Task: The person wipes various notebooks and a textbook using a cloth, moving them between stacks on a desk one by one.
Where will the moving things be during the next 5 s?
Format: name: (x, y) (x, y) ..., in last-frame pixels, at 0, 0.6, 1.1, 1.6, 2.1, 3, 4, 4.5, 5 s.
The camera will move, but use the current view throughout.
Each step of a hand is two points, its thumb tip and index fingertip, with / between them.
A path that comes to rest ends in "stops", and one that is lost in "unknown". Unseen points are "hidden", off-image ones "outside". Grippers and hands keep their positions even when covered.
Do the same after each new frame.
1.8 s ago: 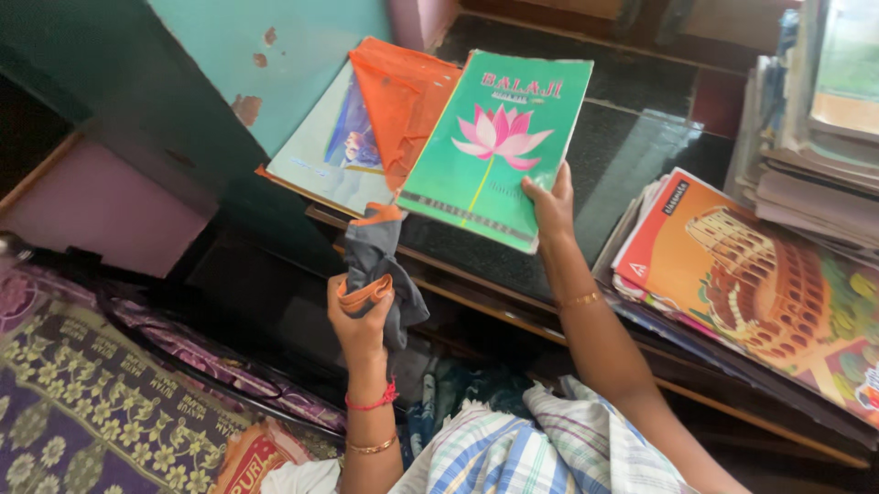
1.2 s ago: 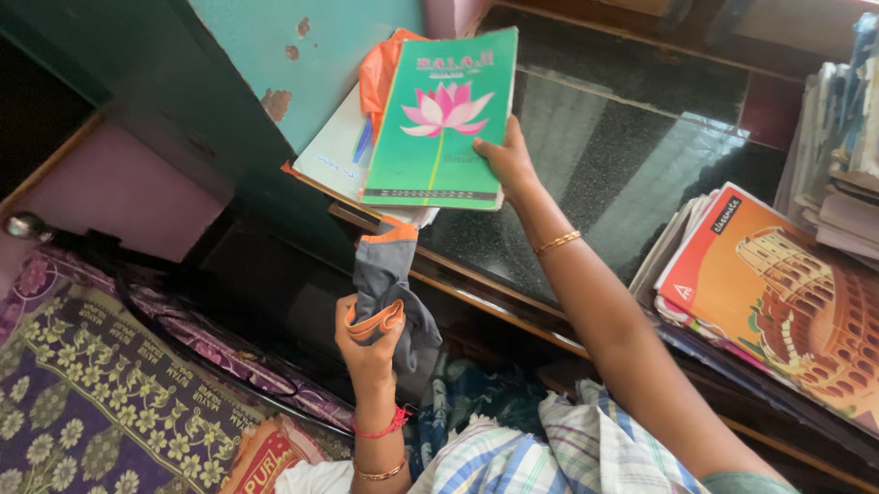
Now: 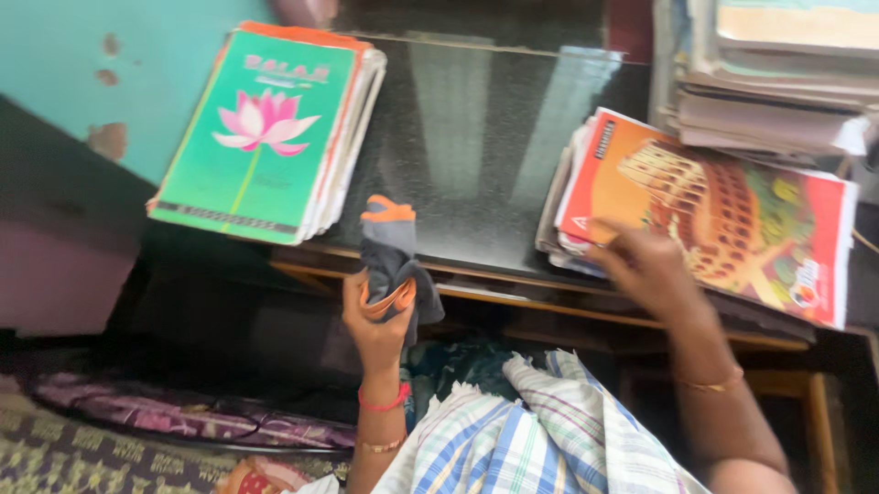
orange Colosseum notebook: (709, 217) (698, 213) (718, 198) (576, 180) (442, 180) (445, 186) stops
grey cloth with orange trim: (394, 266) (457, 206) (451, 208) (396, 249) (350, 270) (483, 209) (510, 148) (469, 177) (480, 237)
left hand: (412, 293)/(384, 276) (466, 220)/(442, 206) (463, 226)/(440, 211) (403, 251)/(376, 237) (366, 286)/(338, 277) (468, 234)/(465, 217) (495, 170)/(490, 144) (465, 210)/(451, 185) (476, 271)/(459, 244)
right hand: (591, 254)/(597, 220) (724, 294)/(729, 246) (812, 281)/(807, 262) (561, 257)/(544, 213) (382, 244)/(386, 215) (497, 252)/(499, 228) stops

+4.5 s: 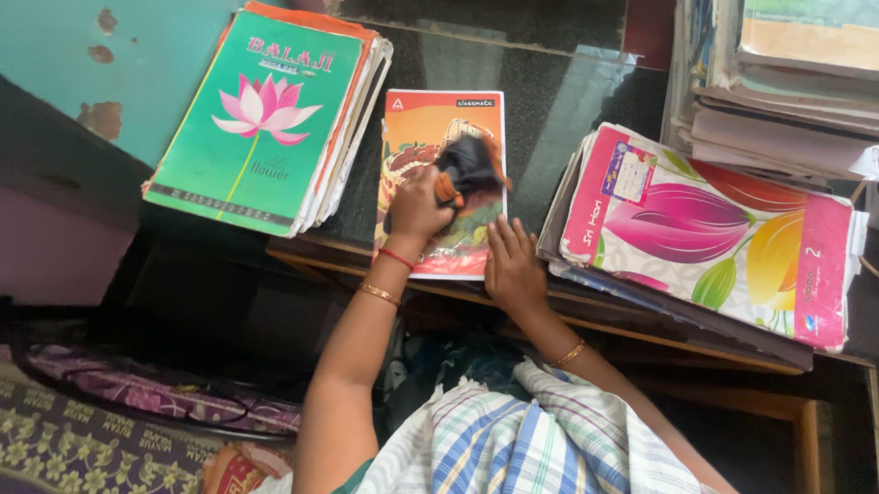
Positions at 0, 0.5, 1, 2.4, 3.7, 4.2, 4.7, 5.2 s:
grey cloth with orange trim: (467, 172) (474, 233) (466, 190) (512, 179) (415, 208) (457, 220) (430, 165) (453, 96)
left hand: (461, 205)/(447, 178) (469, 268)/(453, 239) (448, 222)/(431, 196) (503, 211)/(485, 190) (441, 244)/(408, 228) (470, 256)/(435, 225) (457, 200)/(416, 177) (472, 127)/(443, 104)
right hand: (491, 255)/(493, 224) (488, 253)/(492, 225) (489, 253)/(491, 224) (491, 252)/(498, 225) (485, 258)/(490, 249) stops

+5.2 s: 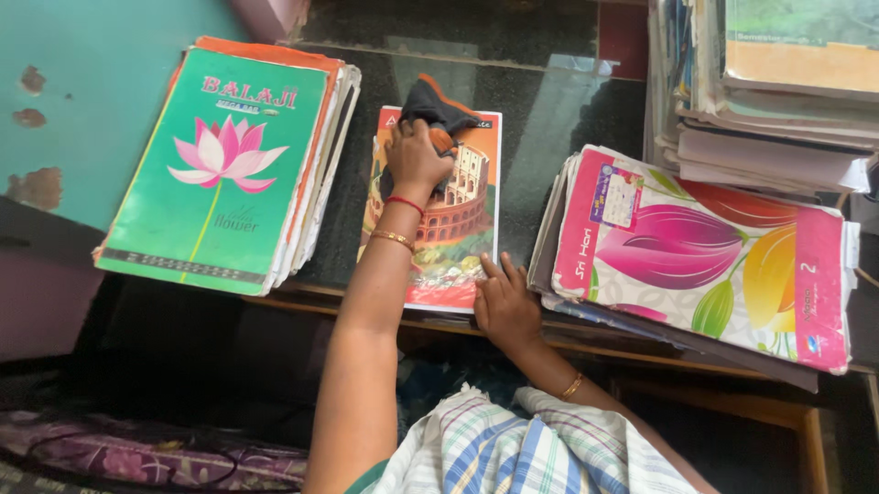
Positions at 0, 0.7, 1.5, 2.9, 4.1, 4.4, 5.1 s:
orange Colosseum notebook: (434, 211) (434, 211) (434, 211) (427, 228) (431, 220) stops
grey cloth with orange trim: (434, 121) (510, 219) (376, 353) (339, 352) (456, 195) (459, 156) (448, 213)
left hand: (456, 151)/(424, 129) (499, 250)/(486, 228) (366, 365)/(351, 362) (351, 367)/(330, 357) (450, 234)/(433, 195) (463, 185)/(445, 155) (461, 255)/(438, 210)
right hand: (480, 289)/(483, 284) (478, 284)/(488, 272) (426, 329)/(422, 277) (453, 300)/(447, 290) (484, 286)/(481, 261) stops

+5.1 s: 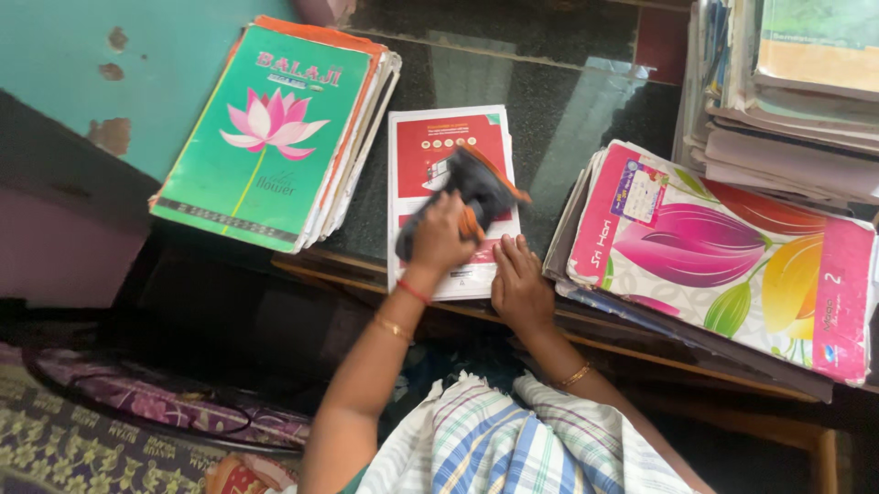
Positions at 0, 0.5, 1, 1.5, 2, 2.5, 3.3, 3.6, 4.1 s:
grey cloth with orange trim: (470, 196) (473, 255) (458, 216) (444, 130) (470, 154) (442, 218) (416, 216) (446, 176) (456, 132)
left hand: (479, 237)/(460, 193) (475, 298)/(463, 263) (451, 250)/(429, 219) (479, 157)/(451, 138) (486, 189)/(457, 157) (468, 247)/(433, 221) (443, 242)/(417, 228) (453, 209)/(427, 188) (478, 160)/(456, 141)

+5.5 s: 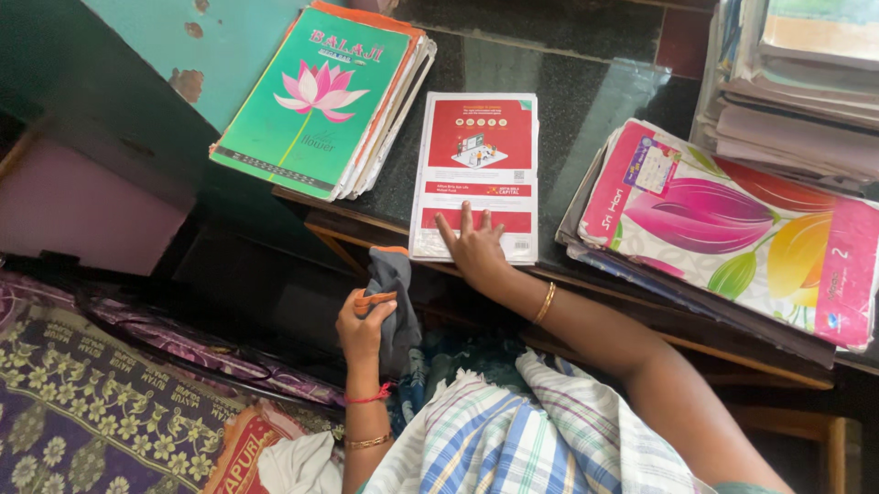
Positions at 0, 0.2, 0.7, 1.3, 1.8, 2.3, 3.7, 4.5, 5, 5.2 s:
orange Colosseum notebook: (477, 177) (482, 167) (498, 49) (372, 117) (327, 109) stops
pink tulip notebook: (731, 232) (731, 232) (731, 232) (731, 232) (731, 232) (731, 232) (707, 225) (518, 179) (500, 185) (500, 185)
grey cloth with orange trim: (391, 305) (390, 304) (391, 309) (378, 309) (389, 288) (527, 209) (542, 213) (412, 202) (496, 223) (482, 194)
left hand: (390, 301)/(381, 297) (387, 300)/(379, 298) (391, 307)/(383, 304) (377, 311)/(370, 308) (387, 299)/(379, 292) (537, 236)/(517, 222) (552, 239)/(534, 224) (418, 224)/(399, 209) (513, 257)/(503, 226) (495, 215)/(475, 198)
right hand: (461, 246)/(439, 212) (478, 227)/(465, 185) (527, 93)/(540, 82) (430, 170)/(443, 160) (369, 193)/(392, 143) (714, 303)/(759, 248) (724, 358)/(747, 299) (473, 244)/(463, 220) (535, 248)/(545, 221) (545, 242)/(546, 218)

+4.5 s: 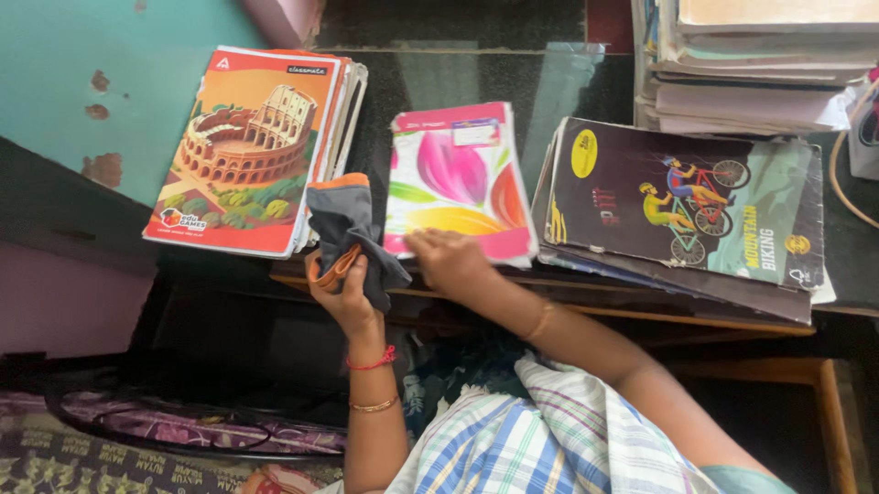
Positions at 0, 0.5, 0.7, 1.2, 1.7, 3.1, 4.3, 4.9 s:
pink tulip notebook: (457, 184) (442, 192) stops
grey cloth with orange trim: (349, 236) (444, 235) (428, 203) (434, 170) (494, 139) (409, 194) (480, 243) (359, 348)
left hand: (361, 257)/(337, 247) (470, 265)/(452, 237) (446, 221)/(422, 208) (462, 192)/(449, 179) (494, 162)/(482, 131) (425, 211)/(406, 207) (481, 261)/(466, 254) (344, 359)/(343, 342)
right hand: (425, 261)/(410, 239) (493, 247)/(497, 218) (502, 239)/(497, 214) (499, 244)/(492, 222) (497, 240)/(492, 216) (493, 247)/(486, 225) (479, 257)/(479, 238) (440, 258)/(422, 228)

